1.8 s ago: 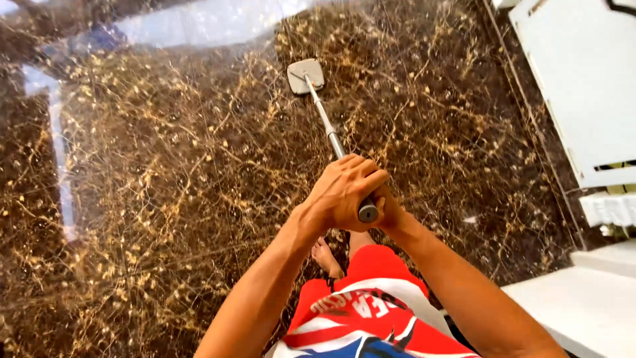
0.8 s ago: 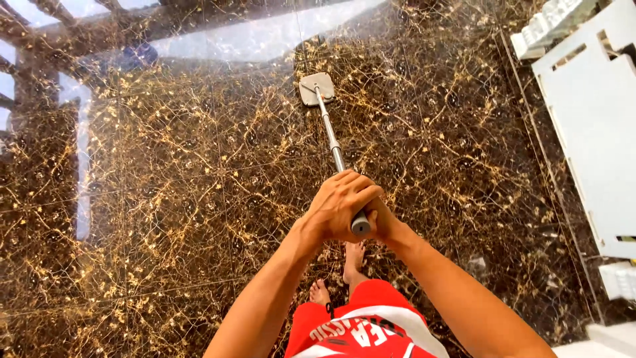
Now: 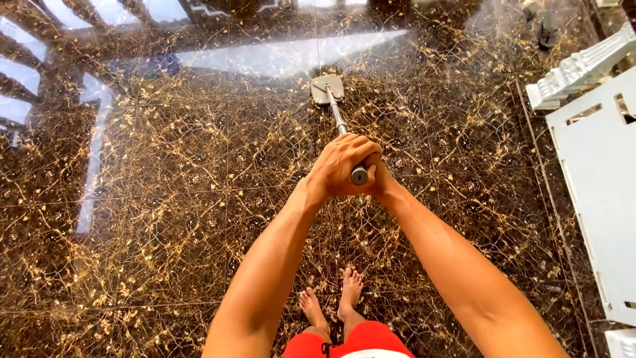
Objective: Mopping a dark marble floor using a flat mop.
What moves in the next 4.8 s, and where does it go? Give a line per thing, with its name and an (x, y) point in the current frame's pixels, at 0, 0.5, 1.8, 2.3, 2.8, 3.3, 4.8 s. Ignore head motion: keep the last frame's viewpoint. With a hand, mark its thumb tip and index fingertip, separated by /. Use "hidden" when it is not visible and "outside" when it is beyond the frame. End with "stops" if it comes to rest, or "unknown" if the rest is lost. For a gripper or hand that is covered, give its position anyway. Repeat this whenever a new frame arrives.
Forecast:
grey flat mop with metal pole: (340, 122) (332, 105) (344, 83) (337, 89) (306, 161) (297, 154) (326, 264)
left hand: (369, 170)/(377, 149) (360, 140)/(369, 124) (381, 122)/(392, 98) (369, 129)/(376, 111) (326, 236)/(331, 222) (309, 233)/(321, 212) outside/(378, 333)
right hand: (340, 172)/(341, 161) (334, 153)/(333, 138) (355, 129)/(356, 114) (346, 135)/(349, 125) (328, 198)/(325, 197) (306, 220)/(307, 209) (334, 351)/(323, 329)

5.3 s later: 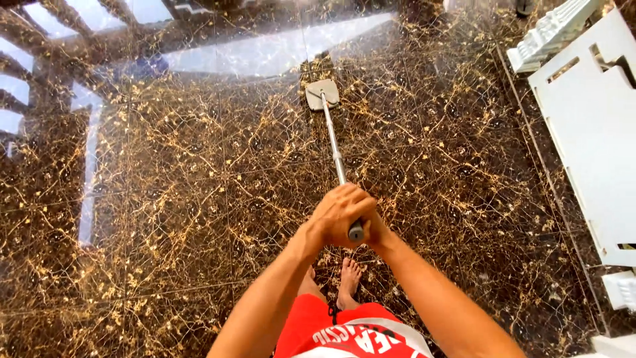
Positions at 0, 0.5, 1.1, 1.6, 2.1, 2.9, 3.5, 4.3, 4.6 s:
grey flat mop with metal pole: (337, 156) (334, 154) (290, 149) (283, 182) (293, 127) (303, 93) (263, 160) (289, 108) (291, 80)
left hand: (365, 220)/(372, 207) (371, 231)/(383, 202) (309, 224)/(318, 202) (300, 273)/(303, 251) (313, 185)/(321, 177) (328, 133)/(336, 120) (305, 217)/(310, 207) (310, 169)/(314, 153) (313, 132)/(318, 125)
right hand: (339, 213)/(341, 213) (345, 218)/(337, 204) (295, 213)/(297, 199) (297, 202)/(299, 202) (304, 179)/(300, 184) (307, 141)/(307, 136) (273, 209)/(276, 198) (299, 172)/(305, 157) (303, 140)/(304, 133)

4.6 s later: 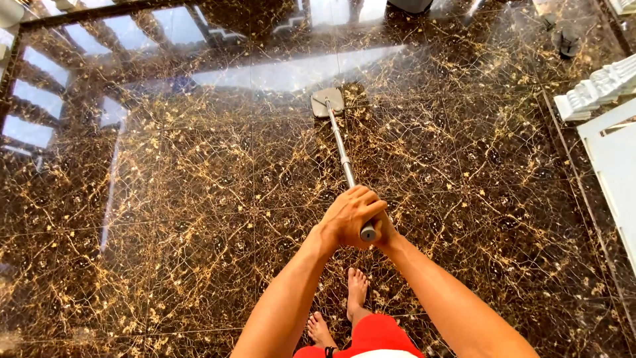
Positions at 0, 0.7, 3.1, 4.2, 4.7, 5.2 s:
grey flat mop with metal pole: (345, 159) (317, 288) (299, 311) (309, 175) (244, 347) outside
left hand: (372, 223)/(378, 215) outside outside (333, 246)/(338, 233) outside outside
right hand: (353, 219)/(353, 211) (326, 346)/(329, 326) (335, 351)/(325, 343) (328, 227)/(324, 225) outside outside

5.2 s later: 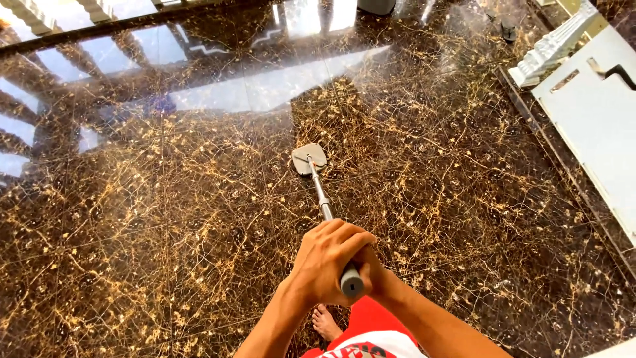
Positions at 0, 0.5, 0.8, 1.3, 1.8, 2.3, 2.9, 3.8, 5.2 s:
grey flat mop with metal pole: (324, 201) (326, 124) (329, 97) (331, 123) (330, 194) (306, 254) (321, 159) (303, 165) (308, 131)
left hand: (361, 273)/(370, 240) (358, 172)/(364, 149) (358, 137)/(363, 124) (366, 172)/(370, 154) (373, 262)/(378, 234) outside/(362, 316) (358, 231)/(363, 202) (339, 226)/(344, 202) (341, 180)/(345, 164)
right hand: (332, 272)/(327, 249) (337, 177)/(333, 166) (334, 151)/(333, 150) (352, 186)/(347, 184) (354, 296)/(345, 277) (333, 332)/(326, 304) (337, 238)/(333, 224) (330, 244)/(327, 229) (325, 196)/(321, 182)

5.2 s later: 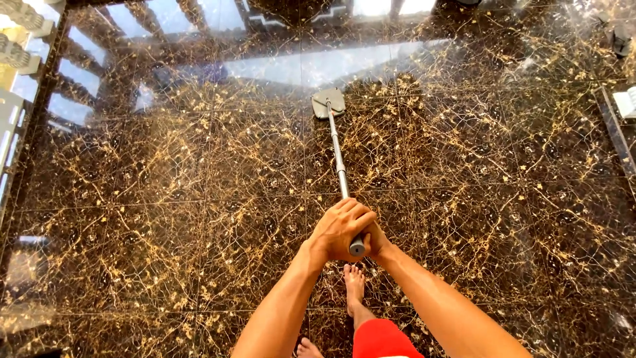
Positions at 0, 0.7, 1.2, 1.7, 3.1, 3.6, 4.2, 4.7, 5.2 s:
grey flat mop with metal pole: (340, 166) (292, 268) (231, 337) (252, 262) (289, 193) (201, 338) (218, 295) (261, 196) (267, 151)
left hand: (364, 236)/(372, 219) outside outside outside/(283, 322) (311, 270)/(316, 252) outside outside (272, 279)/(284, 250) (280, 204)/(288, 188)
right hand: (345, 237)/(345, 220) (311, 352)/(315, 327) outside (256, 330)/(255, 307) (298, 261)/(301, 241) outside outside/(238, 344) (263, 269)/(262, 256) (271, 206)/(272, 199)

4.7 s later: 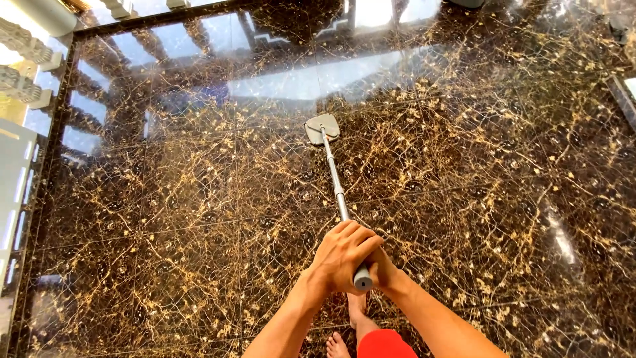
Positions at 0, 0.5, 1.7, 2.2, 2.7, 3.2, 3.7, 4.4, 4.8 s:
grey flat mop with metal pole: (338, 190) (336, 147) outside (303, 258) (314, 160) (326, 182) (327, 205) (298, 353) (286, 254)
left hand: (368, 271)/(377, 240) (360, 196)/(367, 180) outside outside/(348, 325) (330, 225)/(341, 203) (346, 249)/(354, 230) (349, 284)/(359, 262) outside outside/(321, 338)
right hand: (343, 266)/(339, 252) (338, 202)/(337, 196) outside (315, 354)/(311, 325) (318, 224)/(318, 214) (334, 246)/(336, 230) (333, 273)/(337, 256) outside (306, 345)/(301, 324)

